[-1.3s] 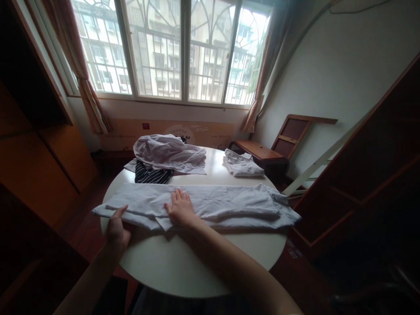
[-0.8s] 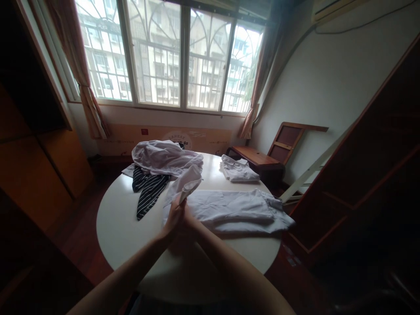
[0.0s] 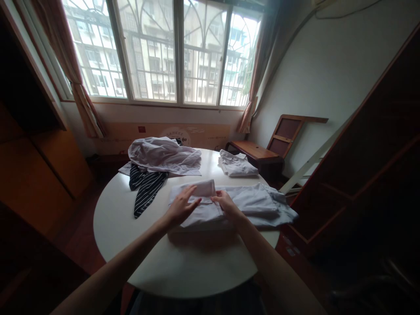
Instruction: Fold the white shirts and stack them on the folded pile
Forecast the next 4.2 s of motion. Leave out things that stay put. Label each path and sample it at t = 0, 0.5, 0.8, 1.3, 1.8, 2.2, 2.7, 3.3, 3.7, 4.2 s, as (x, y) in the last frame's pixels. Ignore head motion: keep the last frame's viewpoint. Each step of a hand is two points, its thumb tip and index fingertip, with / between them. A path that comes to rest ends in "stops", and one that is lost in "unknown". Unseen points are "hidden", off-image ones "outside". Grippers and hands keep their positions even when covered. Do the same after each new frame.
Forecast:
white collared button-up shirt: (220, 209) (219, 209) (224, 207) (227, 207) (229, 208) (227, 208) (220, 210) stops
left hand: (200, 201)/(197, 188) (196, 203)/(189, 191) (196, 203)/(191, 190) (194, 202)/(188, 192) (184, 190)/(183, 187) (189, 192)/(192, 193) (185, 189)/(187, 187) (177, 187)/(179, 188) (177, 188)/(178, 188) (179, 189)/(182, 191)
right hand: (211, 198)/(213, 193) (220, 192)/(224, 185) (195, 179)/(196, 166) (199, 199)/(202, 191) (202, 199)/(214, 189) (202, 200)/(202, 191) (215, 194)/(215, 191) (213, 192)/(215, 199) (214, 192)/(216, 199) (211, 196)/(217, 202)

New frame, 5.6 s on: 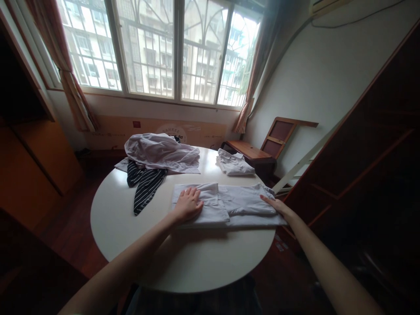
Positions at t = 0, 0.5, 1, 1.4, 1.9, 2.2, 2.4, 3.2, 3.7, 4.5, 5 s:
white collared button-up shirt: (224, 207) (232, 204) (204, 196) (199, 209) (198, 207) (200, 208) (202, 205) (199, 210) (198, 206) (200, 204) (199, 210)
left hand: (204, 202)/(202, 192) (229, 209)/(221, 194) (227, 218)/(228, 215) (227, 257)/(225, 235) (228, 259)/(226, 237) (222, 258)/(219, 241) (205, 239)/(198, 244) (181, 201)/(174, 208) (183, 186)/(182, 190) (184, 177)/(183, 182) unknown
right hand: (261, 196)/(262, 201) (274, 184)/(276, 185) (203, 162)/(205, 161) (187, 180)/(189, 178) (197, 176)/(196, 174) (215, 192)/(218, 193) (220, 200)/(225, 203) (222, 205)/(224, 214) (215, 194)/(213, 196) (210, 183)/(211, 182) (210, 185)/(214, 188)

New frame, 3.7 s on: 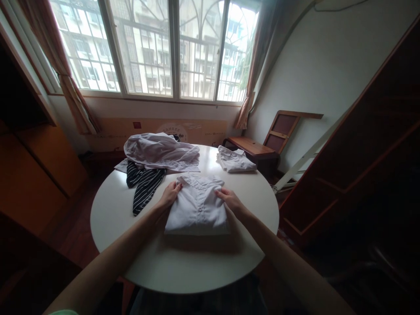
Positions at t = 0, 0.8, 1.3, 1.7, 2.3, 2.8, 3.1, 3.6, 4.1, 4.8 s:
left hand: (182, 185)/(181, 189) (183, 176)/(182, 181) unknown
right hand: (214, 192)/(212, 195) (210, 182)/(211, 180) (210, 184)/(214, 186) (212, 185)/(216, 185) (211, 181)/(213, 183) (215, 180)/(220, 187) (216, 178)/(219, 184) (215, 189)/(220, 194) (218, 182)/(219, 189) (221, 195)/(221, 196)

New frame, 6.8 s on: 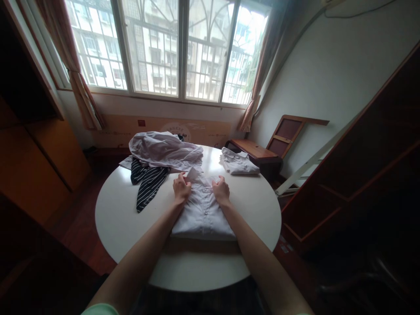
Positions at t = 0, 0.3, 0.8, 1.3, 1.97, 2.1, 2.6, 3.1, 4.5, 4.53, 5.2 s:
left hand: (187, 183)/(185, 173) (186, 183)/(193, 183) (199, 182)/(198, 177) (198, 177)/(196, 175) (185, 180)/(185, 177) (185, 181)/(186, 177) (192, 181)/(191, 177) (192, 176)/(189, 182) (180, 173)/(180, 172) stops
right hand: (214, 181)/(217, 175) (223, 176)/(228, 170) (215, 175)/(221, 173) (222, 174)/(222, 178) (224, 173)/(227, 172) (225, 175)/(229, 173) (225, 175)/(223, 178) (225, 176)/(223, 179) (223, 179)/(226, 182) (223, 179)/(226, 181) (221, 181)/(222, 180)

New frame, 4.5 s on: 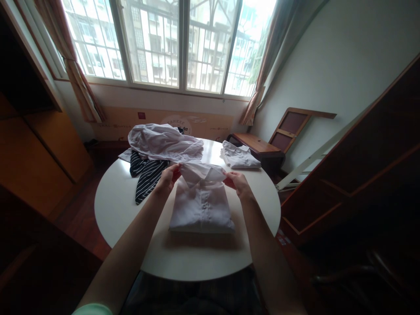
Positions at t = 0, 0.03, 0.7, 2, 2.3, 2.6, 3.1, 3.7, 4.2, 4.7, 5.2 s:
left hand: (180, 166)/(179, 165) (180, 166)/(180, 165) (179, 167)/(179, 165) (181, 166)/(182, 166) (185, 167)/(187, 167) (184, 164)/(186, 166) (183, 163)/(185, 165) (183, 165)/(186, 163) (190, 172)/(187, 164) (187, 172)/(187, 168) (184, 172)/(189, 169)
right hand: (223, 173)/(226, 175) (223, 173)/(226, 175) (221, 174)/(222, 174) (225, 168)/(224, 167) (228, 168)/(226, 167) (226, 165)/(224, 167) (227, 168)/(229, 165) (228, 168)/(229, 165) (225, 168)/(227, 166) (222, 175)/(227, 169) (230, 176)/(227, 171)

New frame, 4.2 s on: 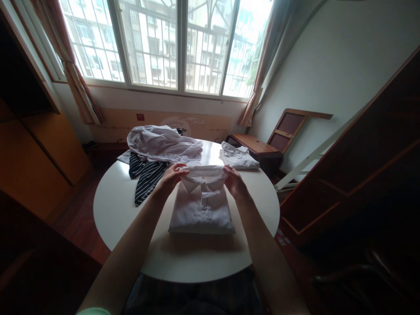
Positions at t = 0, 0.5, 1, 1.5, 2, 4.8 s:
left hand: (190, 173)/(186, 165) (186, 173)/(186, 169) (183, 173)/(188, 171) (186, 168)/(189, 167) (188, 168)/(191, 169) (187, 166)/(179, 178)
right hand: (224, 169)/(226, 167) (221, 176)/(226, 170) (229, 177)/(226, 172) (224, 170)/(222, 170) (225, 167)/(226, 168) (222, 172)/(216, 170)

